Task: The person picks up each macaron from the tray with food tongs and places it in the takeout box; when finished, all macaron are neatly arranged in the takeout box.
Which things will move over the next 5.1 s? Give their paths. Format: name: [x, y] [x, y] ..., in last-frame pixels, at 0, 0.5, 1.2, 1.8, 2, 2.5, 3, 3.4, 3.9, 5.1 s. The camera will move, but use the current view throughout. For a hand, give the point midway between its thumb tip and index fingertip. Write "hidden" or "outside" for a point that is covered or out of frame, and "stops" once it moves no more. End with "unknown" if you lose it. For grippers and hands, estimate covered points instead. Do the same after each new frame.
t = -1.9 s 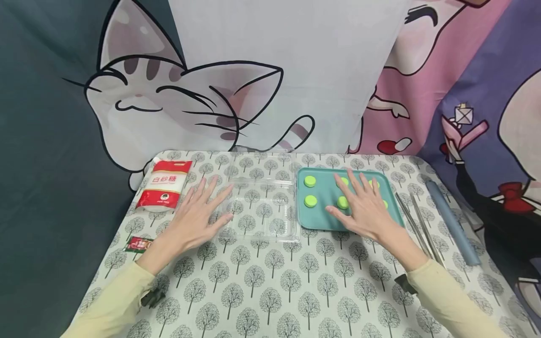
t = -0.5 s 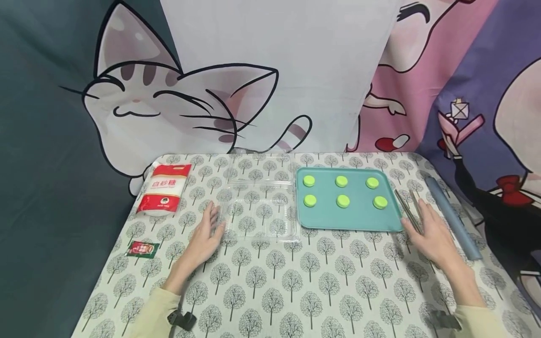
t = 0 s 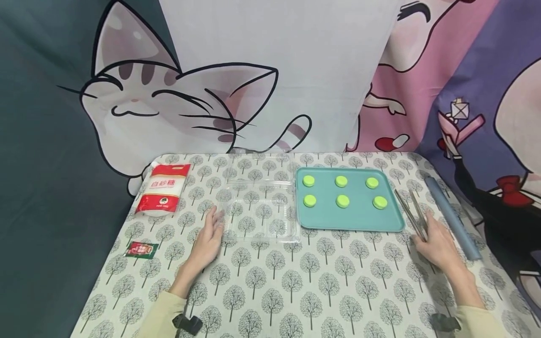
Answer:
metal food tongs: [418, 222] [419, 223] [420, 221] [412, 217] [408, 219] [407, 223] [406, 223] [405, 217] [387, 210] [310, 196]
green macaron: [380, 202] [380, 202] [380, 202] [380, 202] [380, 202] [380, 202] [380, 200] [377, 193] [358, 184] [280, 181]
right hand: [424, 222] [428, 226] [428, 227] [423, 231] [420, 234] [417, 237] [418, 236] [416, 232] [399, 222] [323, 205]

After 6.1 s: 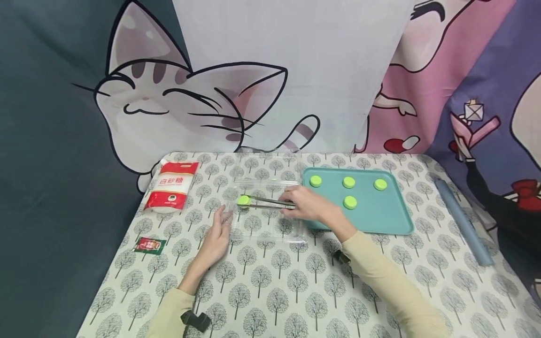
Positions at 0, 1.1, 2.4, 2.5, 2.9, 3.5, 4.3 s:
metal food tongs: [272, 202] [282, 198] [361, 208] [364, 209] [376, 215] [380, 222] [378, 214]
right hand: [280, 207] [296, 205] [372, 219] [376, 220] [389, 227] [393, 234] [392, 227]

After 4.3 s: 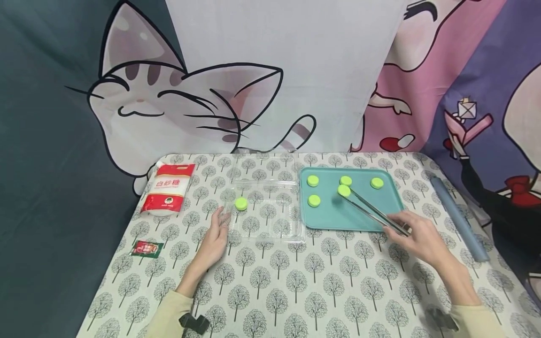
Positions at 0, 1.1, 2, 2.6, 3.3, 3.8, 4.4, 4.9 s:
metal food tongs: [374, 212] [329, 199] [294, 206] [288, 206] [303, 200] [331, 196] [345, 204] [343, 212]
green macaron: [344, 191] [296, 182] [265, 200] stops
right hand: [388, 225] [343, 208] [306, 214] [300, 214] [316, 209] [343, 205] [357, 215] [356, 222]

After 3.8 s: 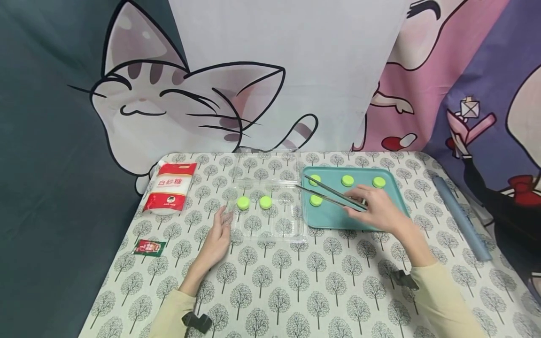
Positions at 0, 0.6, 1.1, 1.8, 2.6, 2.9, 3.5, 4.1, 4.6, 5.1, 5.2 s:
metal food tongs: [333, 195] [347, 204] [345, 212] [348, 207] [333, 198] [324, 201] [312, 201] [309, 201] [327, 194] [360, 186] [366, 186]
green macaron: [316, 199] [316, 199] [316, 199] [320, 193] [301, 186] [291, 192] [284, 200] stops
right hand: [345, 204] [360, 214] [358, 221] [362, 218] [346, 208] [335, 210] [323, 208] [321, 207] [339, 200] [373, 195] [379, 195]

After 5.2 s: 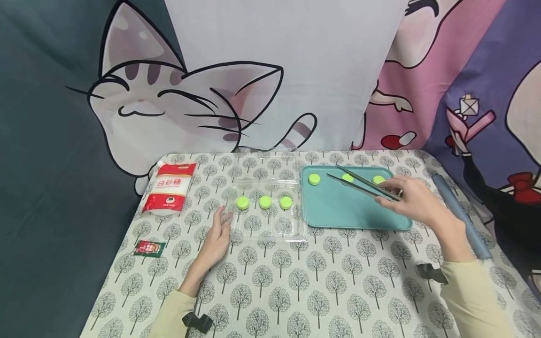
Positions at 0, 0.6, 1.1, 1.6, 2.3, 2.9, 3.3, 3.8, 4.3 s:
metal food tongs: [365, 185] [395, 191] [403, 197] [402, 198] [401, 191] [380, 184] [352, 188] [306, 199] [279, 216]
green macaron: [379, 180] [379, 180] [379, 180] [379, 181] [374, 171] [347, 162] [316, 167] [271, 187] [246, 213]
right hand: [378, 194] [409, 201] [416, 208] [414, 209] [412, 202] [391, 196] [363, 198] [317, 209] [291, 220]

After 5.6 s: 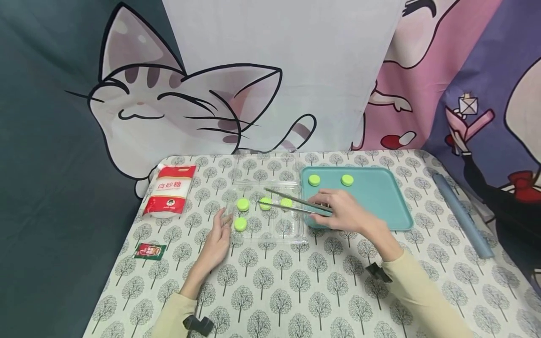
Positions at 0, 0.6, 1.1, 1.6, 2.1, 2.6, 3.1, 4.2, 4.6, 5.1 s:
metal food tongs: [297, 203] [330, 185] [352, 184] [365, 191] [369, 196] [369, 197] [369, 194] [336, 200] [319, 208] [302, 217]
green macaron: [347, 179] [347, 179] [347, 179] [347, 179] [347, 179] [348, 179] [344, 174] [305, 180] [285, 193] [269, 212]
right hand: [309, 213] [342, 196] [363, 195] [373, 201] [379, 205] [379, 206] [379, 204] [348, 210] [330, 217] [314, 225]

